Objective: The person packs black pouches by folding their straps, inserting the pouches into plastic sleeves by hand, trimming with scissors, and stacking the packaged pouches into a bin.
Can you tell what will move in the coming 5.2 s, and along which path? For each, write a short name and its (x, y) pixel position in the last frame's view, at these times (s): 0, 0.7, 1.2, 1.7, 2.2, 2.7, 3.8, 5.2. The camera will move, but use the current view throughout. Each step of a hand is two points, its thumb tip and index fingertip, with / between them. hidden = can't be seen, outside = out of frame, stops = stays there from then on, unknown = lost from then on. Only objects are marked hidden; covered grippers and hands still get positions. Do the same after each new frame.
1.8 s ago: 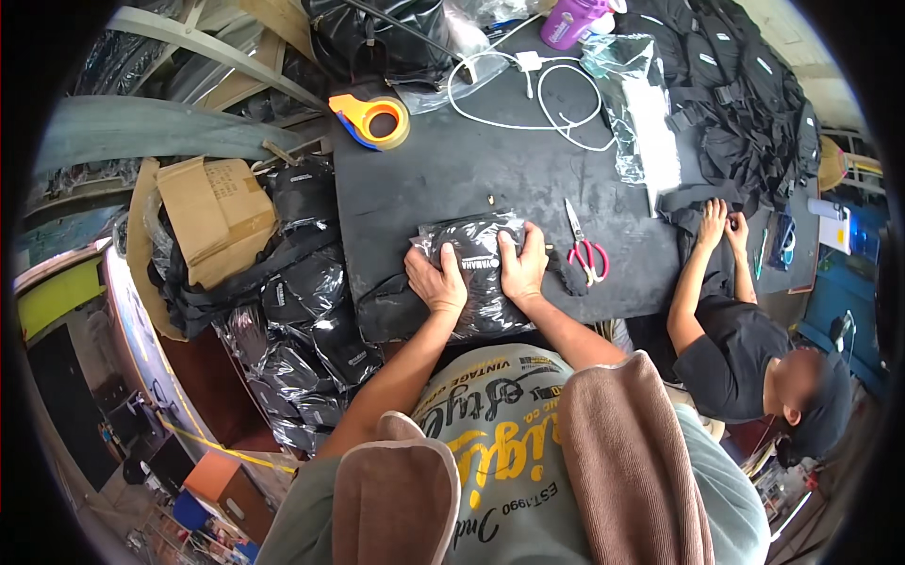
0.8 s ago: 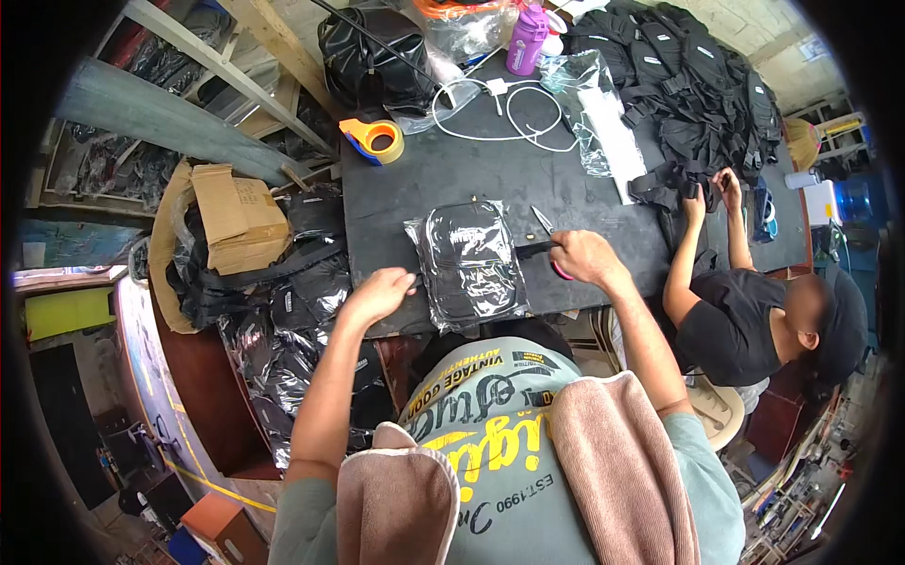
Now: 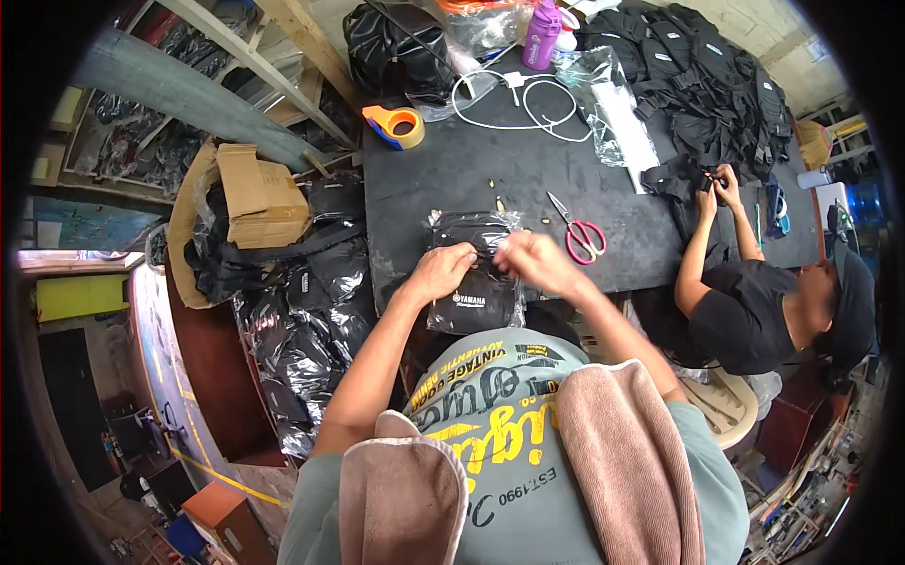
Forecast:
bundle of black pouches in plastic sleeves: (474, 271) (480, 260) (480, 258) (489, 265) (486, 263) (486, 266) (485, 262) (503, 253)
left hand: (472, 255)/(469, 259) (484, 255)/(479, 260) (486, 254)/(487, 256) (490, 271)/(479, 269) (494, 262)/(483, 266) (490, 271)/(478, 267) (488, 250)/(487, 268) (486, 262)/(488, 261)
right hand: (502, 246)/(499, 260) (397, 305)/(384, 292) (477, 276)/(476, 266) (490, 212)/(497, 182) (480, 208)/(490, 214) (496, 255)/(502, 251) (485, 228)/(499, 225) (474, 231)/(482, 256)

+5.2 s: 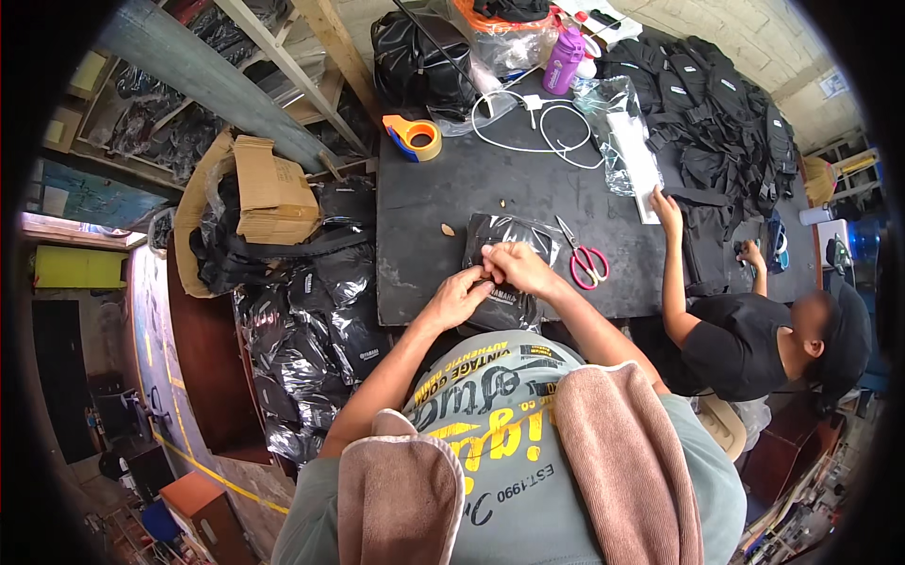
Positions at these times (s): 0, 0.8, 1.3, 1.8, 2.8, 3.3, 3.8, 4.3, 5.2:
bundle of black pouches in plastic sleeves: (508, 271) (501, 268) (509, 262) (510, 268) (518, 265) (495, 256) (325, 356) (190, 384) (190, 384)
black fabric tying strip: hidden hidden hidden hidden hidden hidden hidden (253, 245) (325, 234)
left hand: (490, 279)/(492, 278) (485, 271)/(481, 279) (491, 276)/(489, 270) (495, 272)/(495, 274) (494, 283)/(475, 252) (486, 297)/(480, 269) (338, 368)/(357, 344) (205, 317)/(213, 317) (432, 244)/(429, 239)
right hand: (482, 248)/(487, 273) (495, 283)/(499, 273) (499, 277)/(503, 271) (505, 281)/(508, 273) (519, 283)/(555, 248) (525, 291)/(541, 244) (460, 293)/(457, 275) (463, 296)/(464, 284) (434, 275)/(414, 201)

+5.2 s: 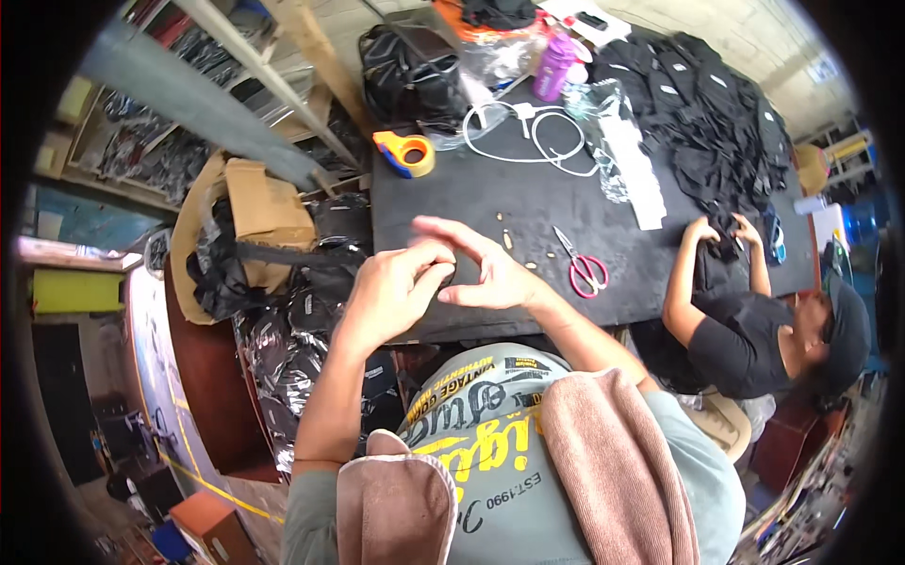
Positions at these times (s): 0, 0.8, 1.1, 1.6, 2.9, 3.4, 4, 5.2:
black fabric tying strip: (332, 256) (480, 258) (470, 282) (505, 273) (450, 275) stops
left hand: (442, 266)/(438, 261) (219, 241)/(206, 226) (530, 296)/(531, 280) (429, 267)/(421, 271) (348, 295)/(336, 285) (369, 468)/(358, 468) (339, 467)/(310, 458) (294, 447)/(284, 440)
right hand: (443, 296)/(422, 222) (593, 264)/(588, 260) (537, 284)/(532, 278) (579, 294)/(593, 267) (585, 277)/(595, 253) (470, 316)/(469, 314) (470, 309)/(467, 306) (405, 345)/(387, 332)

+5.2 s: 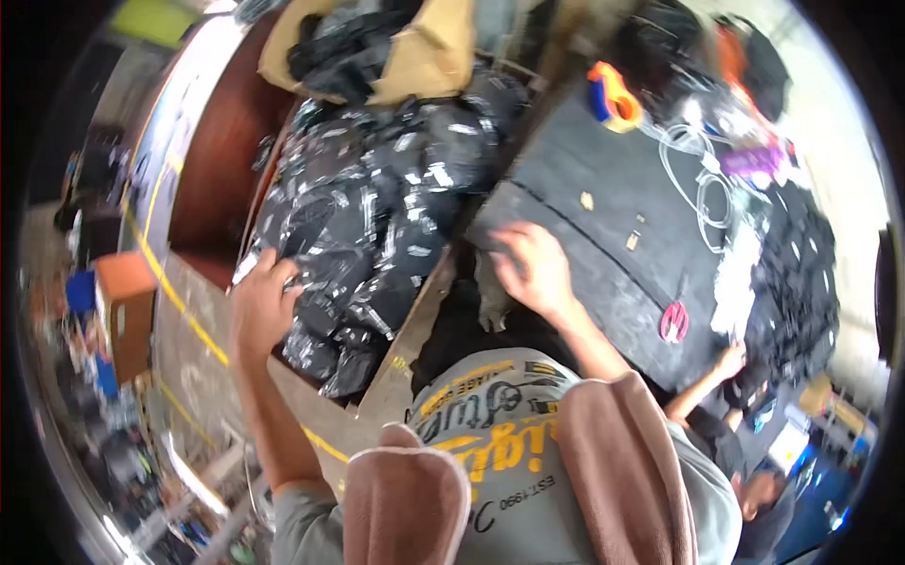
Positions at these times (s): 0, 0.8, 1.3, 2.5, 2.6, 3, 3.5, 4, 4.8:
black pouch in plastic sleeve: hidden (575, 215) (663, 267) (620, 270) (620, 270) (620, 270) hidden hidden hidden
black pouch in plastic sleeve: hidden hidden hidden (329, 157) (341, 170) (606, 236) (609, 258) stops
left hand: (298, 288)/(291, 274) (527, 188)/(534, 177) (600, 332)/(612, 309) (315, 220)/(304, 200) (309, 219)/(300, 193) (575, 288)/(610, 284) (597, 220)/(575, 205) (609, 229)/(585, 205) (508, 194)/(503, 181)
right hand: (502, 258)/(499, 234) (634, 271)/(657, 270) (700, 260)/(683, 247) (609, 239)/(648, 231) (612, 242)/(646, 235) (648, 252)/(655, 229) (647, 265)/(659, 252) (624, 246)/(654, 231) (634, 251)/(658, 235)

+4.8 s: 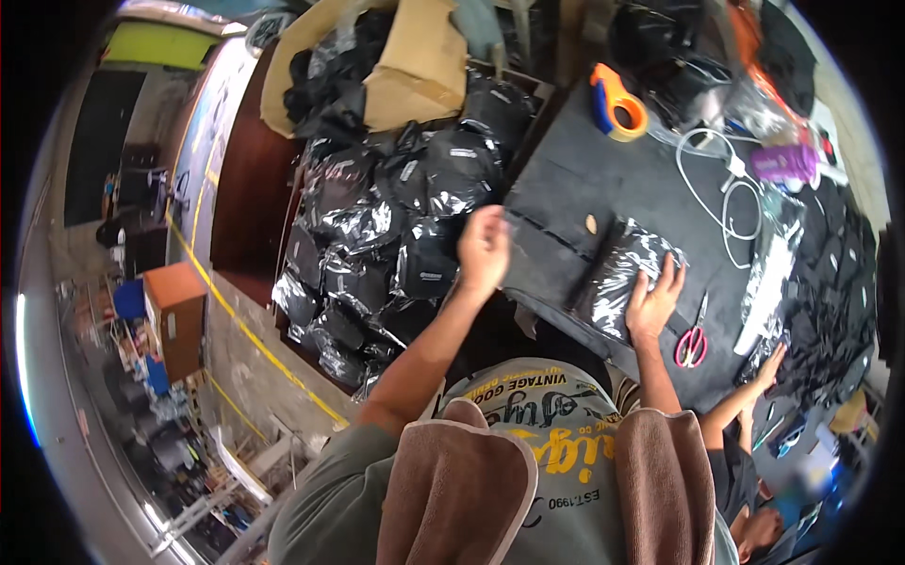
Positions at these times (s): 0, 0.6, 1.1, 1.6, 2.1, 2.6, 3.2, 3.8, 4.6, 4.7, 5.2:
black fabric tying strip: (554, 240) (554, 240) (554, 240) (554, 240) (554, 240) (554, 240) (554, 240) (554, 240) (554, 240) (554, 240) (677, 325)
black pouch in plastic sleeve: hidden (351, 196) (330, 218) (423, 209) (637, 301) (640, 293) hidden hidden hidden hidden hidden
black pouch in plastic sleeve: hidden hidden hidden (387, 230) (478, 208) (601, 275) (641, 288) (627, 285) (622, 278) stops
pink-handled scissors: (694, 338) (694, 338) (694, 338) (694, 338) (694, 338) (694, 338) (694, 338) (694, 338) (694, 338) (694, 338) (716, 320)
left hand: (504, 222)/(498, 208) (345, 204)/(357, 209) (332, 235)/(340, 224) (377, 258)/(369, 242) (450, 225)/(442, 224) (538, 270)/(544, 251) (636, 249)/(589, 207) (624, 236)/(600, 222) (617, 232)/(594, 218) (623, 227)/(598, 217) (567, 244)/(578, 226)
right hand: (644, 272)/(672, 254) (651, 271)/(677, 253) (635, 266)/(662, 246) (626, 286)/(669, 251) (686, 299)/(704, 275) (687, 286)/(701, 281) (671, 280)/(691, 282) (664, 261)/(671, 272) (655, 254)/(660, 262) (668, 266)/(670, 264) (699, 333)/(721, 323)

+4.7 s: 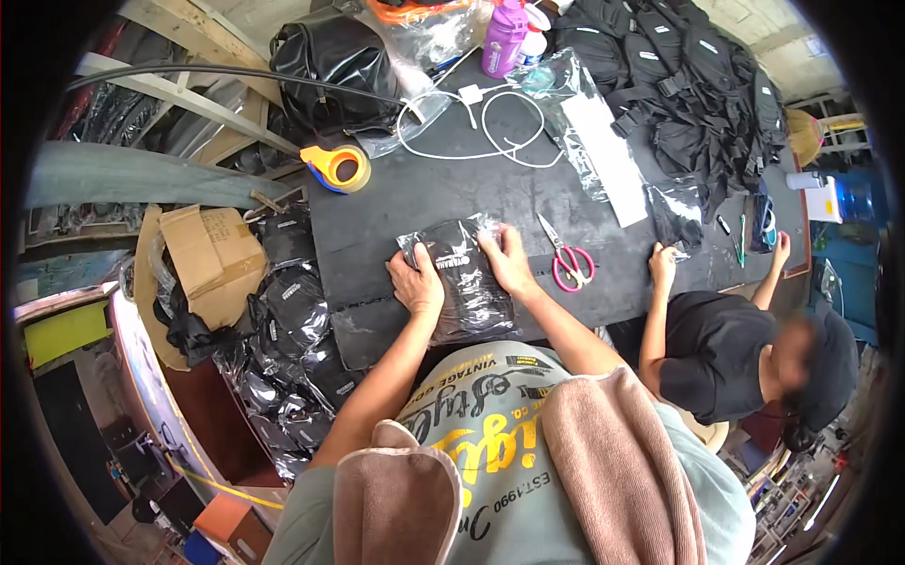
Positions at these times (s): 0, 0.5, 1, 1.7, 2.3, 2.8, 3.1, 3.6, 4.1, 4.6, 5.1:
black fabric tying strip: (368, 301) (535, 266) (529, 265) (453, 307) (454, 310) (461, 316) (444, 319) (434, 304) (421, 302) (437, 291) (428, 304)
black pouch in plastic sleeve: (458, 277) (456, 276) (456, 276) (449, 310) (442, 311) (444, 320) (439, 317) (438, 310) (425, 298) (456, 288) (442, 303)
pink-handled scissors: (566, 257) (578, 223) (581, 212) stops
left hand: (420, 244)/(405, 251) (401, 291)/(394, 272) (376, 299)/(367, 307) (450, 316)/(448, 301) (450, 311)/(445, 305) (453, 313)/(443, 320) (439, 288)/(438, 306) (434, 276)/(424, 279) (371, 263)/(367, 259) (437, 297)/(441, 296) (428, 309)/(428, 308)
right hand: (479, 235)/(492, 226) (577, 247)/(587, 221) (557, 244)/(571, 249) (454, 290)/(459, 296) (433, 261)/(447, 227) (412, 270)/(441, 260) (443, 337)/(460, 320) (449, 314)/(446, 323) (461, 299)/(461, 312) (433, 265)/(433, 284) (442, 313)/(435, 305)

